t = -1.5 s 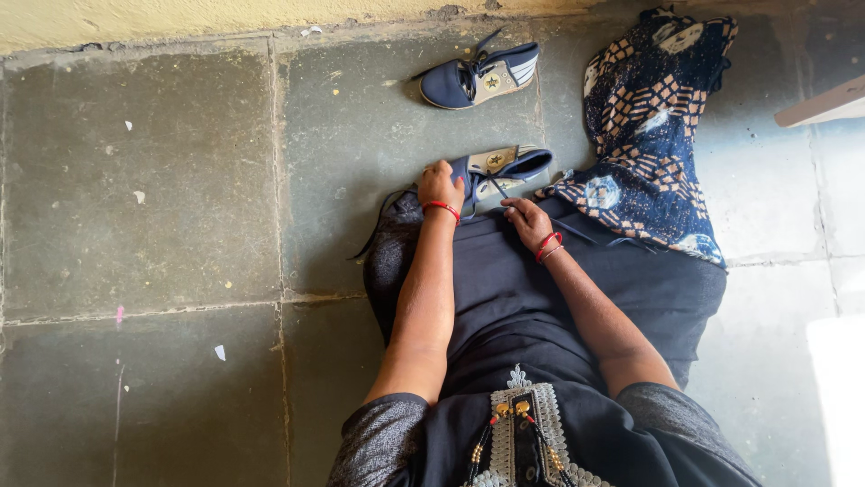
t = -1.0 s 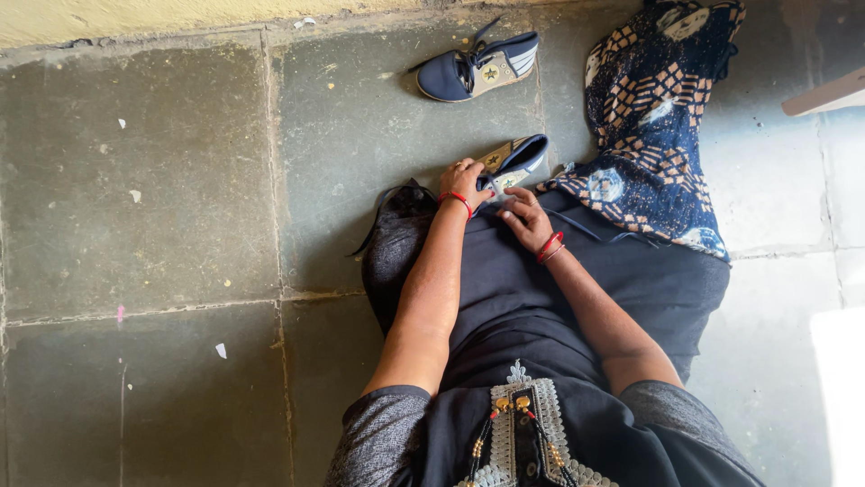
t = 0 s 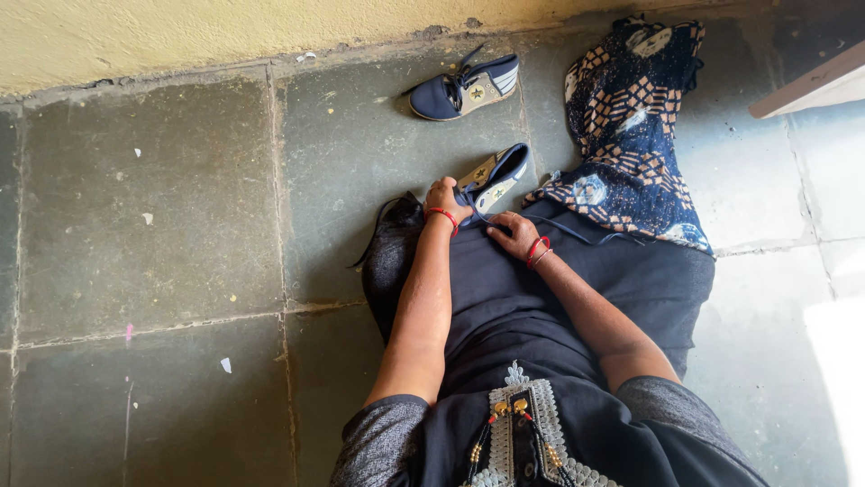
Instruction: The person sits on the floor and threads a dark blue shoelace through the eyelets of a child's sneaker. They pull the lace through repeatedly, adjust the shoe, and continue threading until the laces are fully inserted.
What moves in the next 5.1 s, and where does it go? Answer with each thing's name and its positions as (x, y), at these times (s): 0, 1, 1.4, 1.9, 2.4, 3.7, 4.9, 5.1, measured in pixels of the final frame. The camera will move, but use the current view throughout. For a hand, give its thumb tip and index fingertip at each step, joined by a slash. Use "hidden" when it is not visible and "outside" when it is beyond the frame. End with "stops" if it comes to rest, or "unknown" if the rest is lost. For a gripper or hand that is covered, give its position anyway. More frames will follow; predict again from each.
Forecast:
navy and beige child's sneaker: (489, 180) (478, 164) (499, 153) (495, 151) (463, 179) (488, 186) (478, 166) (474, 164)
dark blue shoelace: (482, 218) (481, 212) (486, 203) (490, 188) (490, 188) (529, 220) (530, 195) (508, 181)
left hand: (471, 209)/(453, 181) (465, 190)/(449, 187) (479, 212)/(483, 213) (463, 179)/(460, 180) (432, 158)/(416, 155) (533, 235)/(528, 244) (460, 157)/(456, 152) (455, 155)/(450, 145)
right hand: (490, 231)/(491, 223) (486, 226)/(492, 216) (481, 229)/(487, 216) (478, 211)/(516, 163) (513, 202)/(494, 180) (525, 266)/(523, 250) (568, 205)/(562, 199) (523, 184)/(524, 175)

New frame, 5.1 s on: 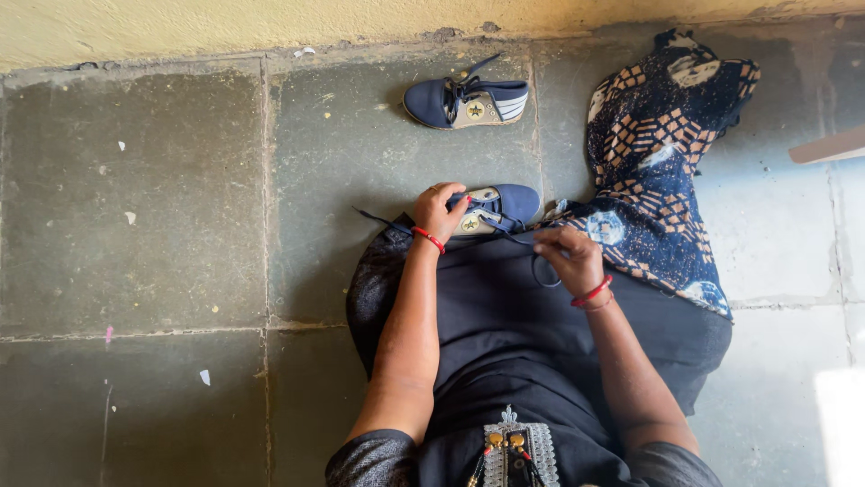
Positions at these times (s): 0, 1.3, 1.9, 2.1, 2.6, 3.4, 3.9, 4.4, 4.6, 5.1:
dark blue shoelace: (522, 241) (477, 216) (481, 218) (481, 220) (480, 225) (477, 229) (481, 227) (479, 223) stops
left hand: (466, 197)/(462, 186) (465, 215)/(464, 210) (463, 215)/(463, 212) (462, 217)/(464, 212) (471, 222)/(471, 209) (469, 222)/(469, 218) (476, 225)/(477, 220) (473, 213)/(474, 214) (478, 219)/(475, 212) (472, 188)/(460, 190)
right hand: (538, 247)/(539, 237) (485, 220)/(489, 217) (504, 219)/(504, 217) (505, 219)/(506, 217) (493, 227)/(494, 224) (479, 233)/(487, 230) (480, 233)/(492, 223) (485, 225)/(485, 212) (486, 224)/(484, 211) (492, 216)/(491, 204)

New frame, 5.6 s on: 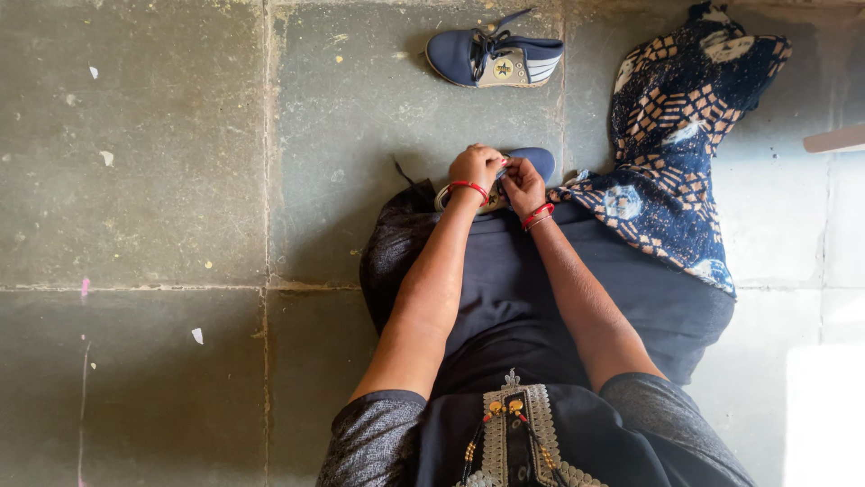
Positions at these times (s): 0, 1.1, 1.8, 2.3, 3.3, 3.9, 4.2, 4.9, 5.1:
navy and beige child's sneaker: (500, 177) (501, 181) (504, 198) (502, 190) (491, 159) (505, 136) (507, 142) (504, 154) (504, 156)
dark blue shoelace: (501, 173) (601, 157) (620, 191) (507, 176) (532, 161) (537, 158) (534, 167) (494, 192) (493, 192)
left hand: (502, 155)/(498, 153) (486, 182)/(487, 160) (506, 164)/(492, 155) (492, 186)/(483, 179) (490, 163)/(481, 167) (491, 162)/(492, 142) (493, 159)/(494, 136) stops
right hand: (504, 175)/(504, 161) (755, 164)/(722, 167) (706, 203)/(750, 180) (520, 180)/(525, 167) (531, 172)/(540, 157) (537, 170)/(539, 155) (527, 181)/(532, 170) (495, 201)/(498, 199) (490, 208)/(496, 207)

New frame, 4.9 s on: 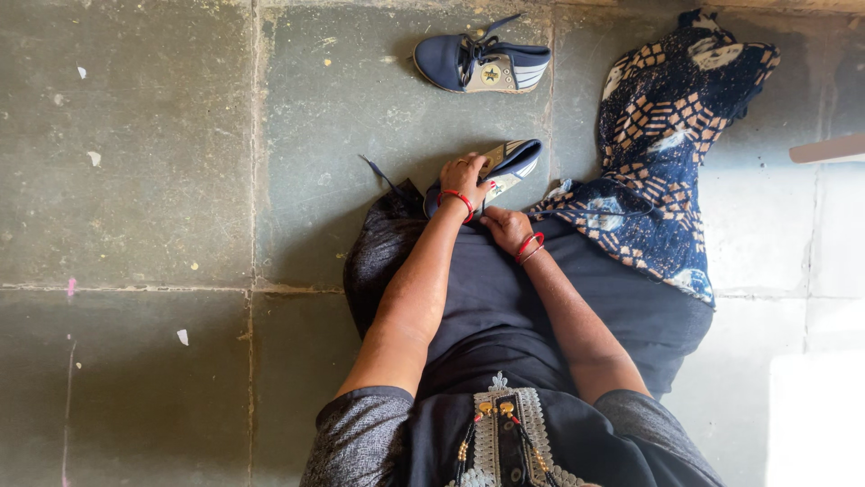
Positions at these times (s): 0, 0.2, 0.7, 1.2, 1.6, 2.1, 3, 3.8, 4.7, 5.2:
dark blue shoelace: (482, 212) (481, 212) (498, 207) (523, 236) (510, 233) (548, 268) (520, 266) (522, 247) (508, 232) (493, 219)
left hand: (489, 183)/(486, 161) (487, 181)/(485, 160) (495, 183)/(490, 186) (514, 236)/(501, 242) (533, 281)/(534, 280) (525, 266)/(531, 263) (472, 174)/(472, 172) (524, 231)/(525, 234) (474, 166)/(477, 161) (477, 192)/(479, 175)
right hand: (483, 221)/(486, 219) (478, 227)/(484, 226) (503, 249)/(507, 235) (502, 270)/(499, 263) (616, 224)/(601, 217) (732, 245)/(720, 231) (605, 265)/(606, 259) (532, 239)/(541, 215) (526, 212)/(529, 211) (500, 190)/(504, 186)

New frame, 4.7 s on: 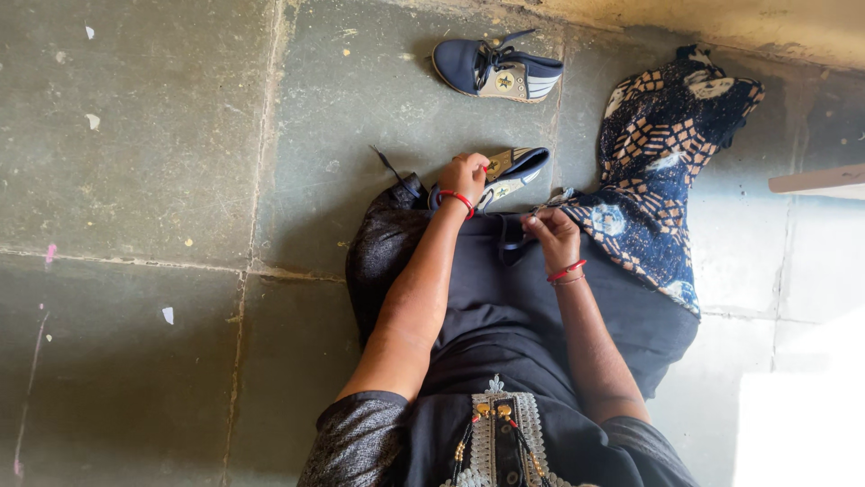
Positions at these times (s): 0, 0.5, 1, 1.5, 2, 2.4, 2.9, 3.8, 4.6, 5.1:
dark blue shoelace: (511, 237) (498, 222) (497, 229) (505, 231) (507, 238) (505, 241) (502, 243) (506, 231) (513, 220) (627, 231)
left hand: (482, 169)/(485, 164) (482, 195)/(485, 178) (493, 180)/(487, 173) (495, 167)/(490, 159) (503, 193)/(506, 182) (500, 198)/(500, 190) (502, 191)/(502, 189) (499, 184)/(502, 184) (493, 202)/(499, 183) (489, 222)/(497, 195)
right hand: (531, 219)/(533, 218) (507, 195)/(512, 191) (503, 199)/(509, 196) (524, 197)/(527, 196) (518, 208)/(519, 206) (512, 205)/(512, 207) (506, 202)/(506, 203) (519, 195)/(525, 172) (534, 188)/(528, 186) (795, 268)/(781, 261)

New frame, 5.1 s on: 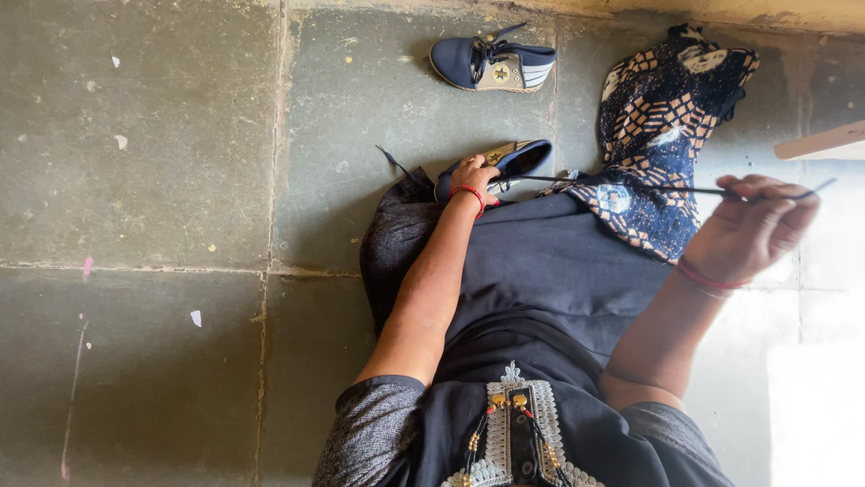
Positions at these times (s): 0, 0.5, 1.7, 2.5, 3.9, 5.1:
dark blue shoelace: (622, 185) (639, 217) (516, 180) (562, 209) (509, 151) (645, 181)
left hand: (492, 201)/(498, 174) (493, 194)/(497, 173) (494, 181)/(493, 169) (493, 167)/(488, 166) (496, 152)/(492, 150) (495, 183)/(492, 155)
right hand: (788, 200)/(775, 195) (864, 264)/(832, 273) (513, 178)/(514, 176) (502, 176)/(507, 176) (516, 166)/(520, 144) (848, 234)/(809, 237)

